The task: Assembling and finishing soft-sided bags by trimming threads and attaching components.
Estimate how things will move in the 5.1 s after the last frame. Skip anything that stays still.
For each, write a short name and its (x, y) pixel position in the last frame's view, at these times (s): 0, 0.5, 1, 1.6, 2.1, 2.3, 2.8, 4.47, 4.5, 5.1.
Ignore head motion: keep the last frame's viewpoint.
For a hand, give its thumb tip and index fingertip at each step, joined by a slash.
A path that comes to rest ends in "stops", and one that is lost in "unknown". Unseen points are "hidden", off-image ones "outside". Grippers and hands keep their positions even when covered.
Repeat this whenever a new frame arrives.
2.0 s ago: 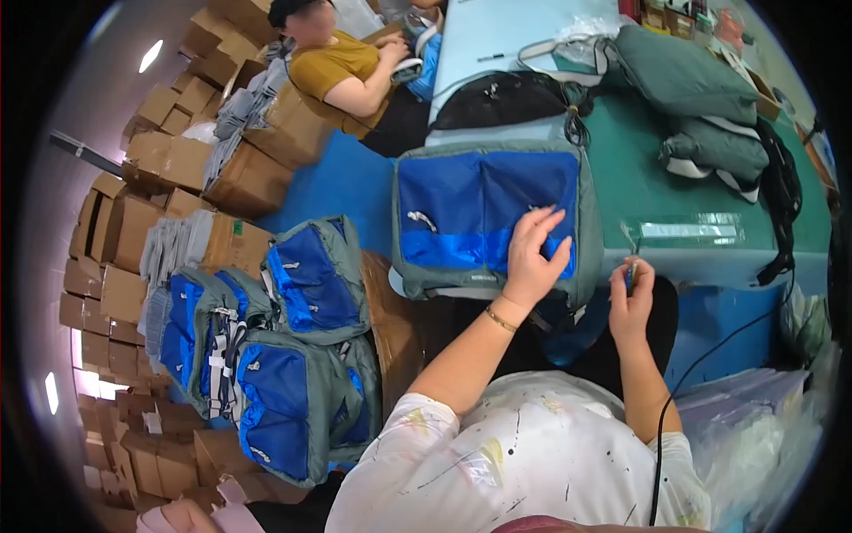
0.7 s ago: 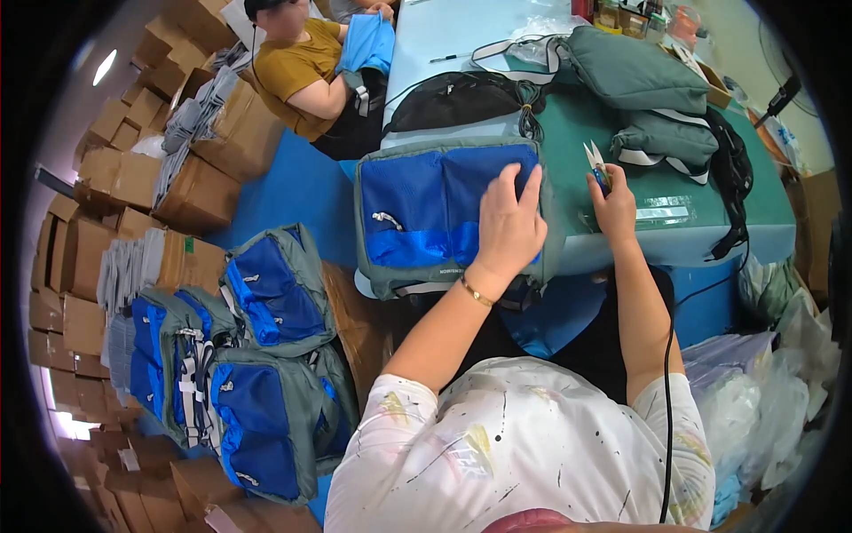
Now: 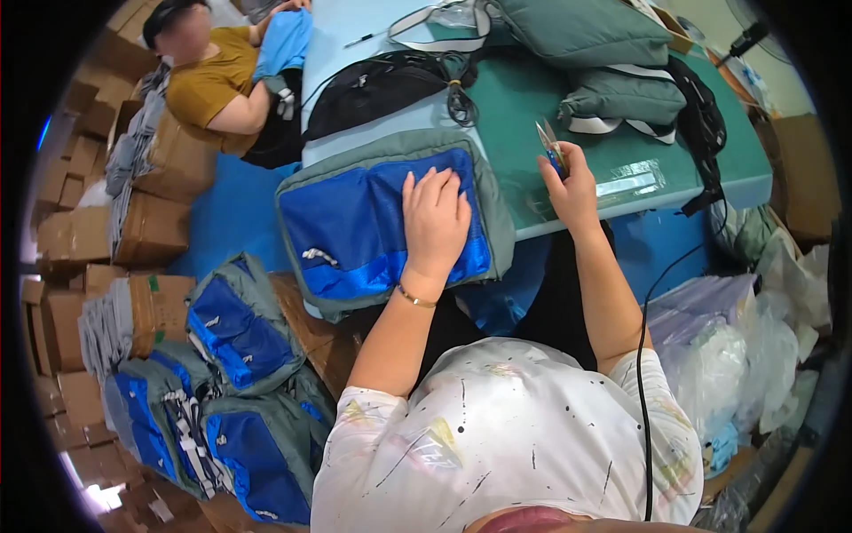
blue and grey-green shoulder bag: (393, 221) (391, 231) (395, 231) (399, 232) (407, 240) (408, 239) (407, 240) (409, 244) stops
blue-handled thread snips: (552, 151) (451, 139) (458, 147) (412, 173) (422, 176) (423, 175) (396, 199) (404, 192) (402, 192) (388, 213)
left hand: (462, 197)/(456, 177) (482, 225)/(477, 202) (367, 230)/(362, 205) (382, 234)/(373, 219) (374, 214)/(378, 200) (361, 207)/(363, 198) (361, 204)/(362, 199) (399, 242)/(377, 222) (400, 242)/(378, 223) (400, 246)/(380, 231)
right hand: (541, 159)/(555, 148) (442, 153)/(447, 139) (450, 159)/(463, 142) (400, 185)/(410, 172) (411, 190)/(417, 178) (410, 191)/(420, 179) (398, 207)/(404, 182) (404, 199)/(404, 175) (403, 199)/(402, 175) (403, 220)/(389, 203)

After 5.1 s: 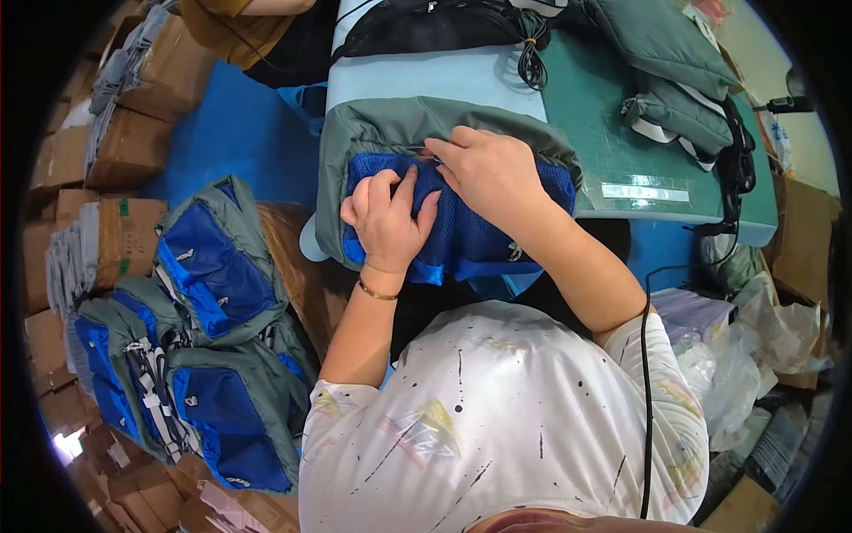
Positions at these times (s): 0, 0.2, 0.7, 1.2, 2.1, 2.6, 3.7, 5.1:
blue-handled thread snips: (433, 155) (432, 156) (440, 143) (459, 131) (476, 119) (465, 128) (434, 167) (445, 158)
left hand: (434, 193)/(413, 172) (432, 193)/(414, 171) (408, 180)/(395, 164) (399, 170)/(384, 147) (386, 190)/(380, 169) (389, 169)/(379, 162) (397, 172)/(386, 170) (399, 174)/(387, 172)
right hand: (448, 166)/(437, 144) (449, 166)/(440, 149) (447, 161)/(446, 132) (456, 148)/(462, 117) (467, 134)/(472, 108) (468, 144)/(467, 119) (440, 182)/(440, 159) (447, 172)/(448, 153)

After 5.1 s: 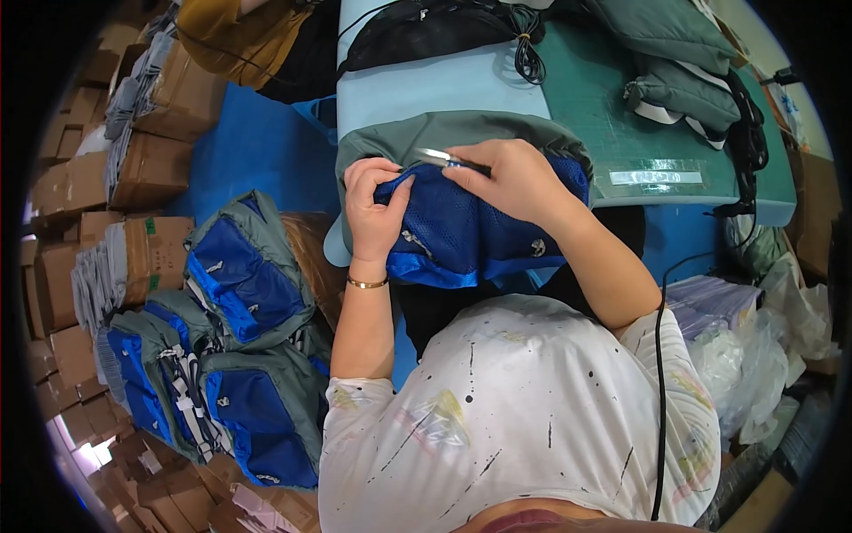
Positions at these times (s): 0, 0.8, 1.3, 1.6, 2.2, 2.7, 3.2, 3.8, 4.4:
blue-handled thread snips: (450, 160) (458, 153) (455, 160) (443, 165) (451, 150) (444, 149) (419, 183) (431, 167) (523, 108)
left hand: (410, 179)/(398, 177) (406, 172)/(394, 169) (401, 151)/(380, 150) (399, 152)/(379, 147) (280, 184)/(281, 181) (378, 189)/(377, 173) (378, 187)/(378, 173) (348, 190)/(343, 180) (418, 190)/(413, 173)
right hand: (453, 173)/(453, 155) (454, 168)/(455, 145) (458, 171)/(455, 144) (445, 179)/(448, 157) (452, 164)/(452, 142) (446, 162)/(445, 129) (428, 193)/(421, 165) (438, 182)/(436, 150) (527, 126)/(530, 104)

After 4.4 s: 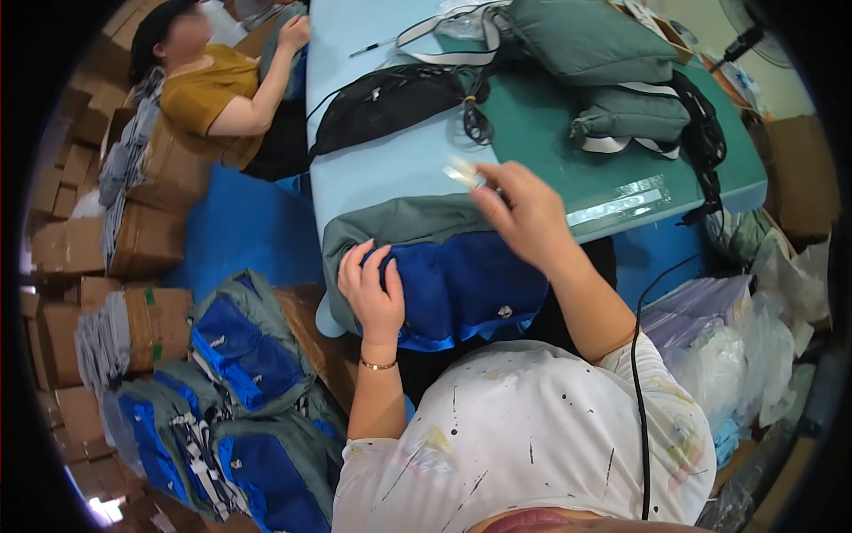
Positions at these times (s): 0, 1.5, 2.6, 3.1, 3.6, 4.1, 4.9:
blue and grey-green shoulder bag: (437, 269) (436, 267) (436, 264) (444, 280) (440, 286) (425, 258) (437, 265)
blue-handled thread snips: (473, 177) (562, 152) stops
left hand: (393, 264)/(386, 250) (323, 266)/(329, 271) (362, 305)/(352, 304) (380, 316)/(365, 324) (304, 299)/(327, 281) (284, 221)/(305, 236) (300, 223)/(331, 228)
right hand: (479, 193)/(480, 171) (475, 212)/(492, 202) (497, 200)/(509, 215) (482, 210)/(498, 221) (465, 192)/(484, 200) (497, 200)/(499, 183) (508, 220)/(520, 232)

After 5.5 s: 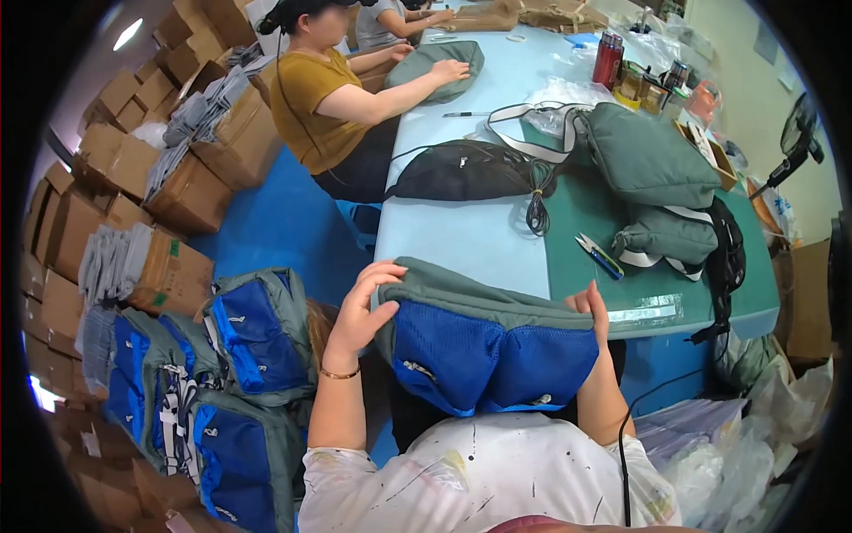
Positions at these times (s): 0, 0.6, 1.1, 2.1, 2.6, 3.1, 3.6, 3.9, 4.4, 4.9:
blue and grey-green shoulder bag: (490, 340) (434, 272) (424, 289) (434, 291) (432, 297) (436, 278) (393, 291) (396, 271) (372, 250) (399, 272)
left hand: (395, 296)/(394, 286) (305, 217)/(303, 208) (332, 250)/(329, 247) (370, 371)/(359, 362) (357, 366)/(346, 351) (327, 357)/(346, 351) (377, 403)/(404, 371) (389, 337)/(406, 323) (305, 308)/(324, 301) (434, 341)/(445, 345)
right hand: (588, 281)/(585, 317) (586, 200)/(588, 207) (482, 298)/(479, 282) (524, 387)/(539, 363) (512, 392)/(504, 374) (557, 332)/(537, 323) (487, 253)/(503, 219) (452, 370)/(445, 339) (477, 425)/(472, 409) (456, 417)/(457, 410)

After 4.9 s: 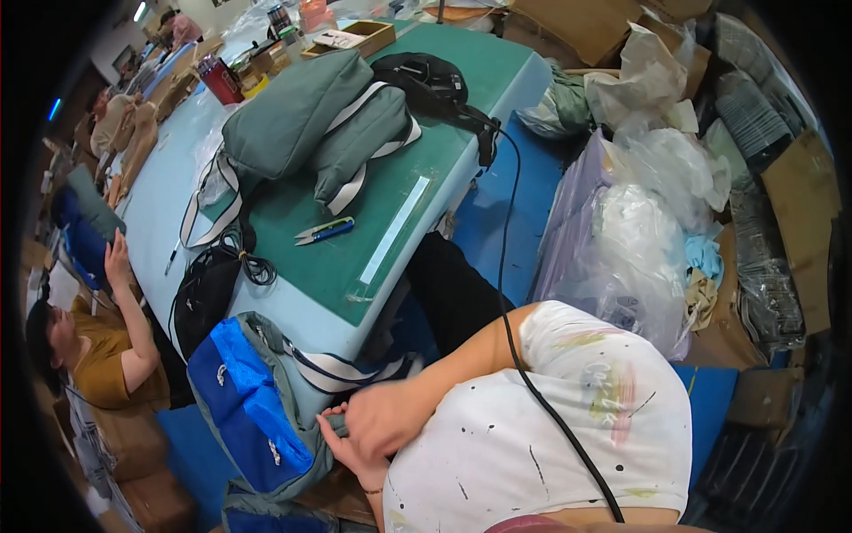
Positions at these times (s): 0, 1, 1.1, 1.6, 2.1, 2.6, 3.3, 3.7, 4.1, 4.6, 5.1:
blue and grey-green shoulder bag: (258, 404) (269, 397) (270, 399) (271, 396) (273, 392) (266, 409) (253, 418) (249, 411) (244, 415) (242, 427) (229, 462)
left hand: (319, 419)/(328, 411) (359, 408)/(355, 400) (360, 410)/(356, 402) (366, 404)/(362, 395) (365, 400)/(361, 389) (335, 440)/(333, 427) (302, 484)/(313, 462) (332, 441)/(319, 416) (288, 336)/(291, 312) (290, 345)/(286, 334) (248, 436)/(240, 408)
right hand: (380, 452)/(374, 448) (374, 475)/(350, 484) (370, 482)/(342, 493) (510, 510)/(456, 516) unknown

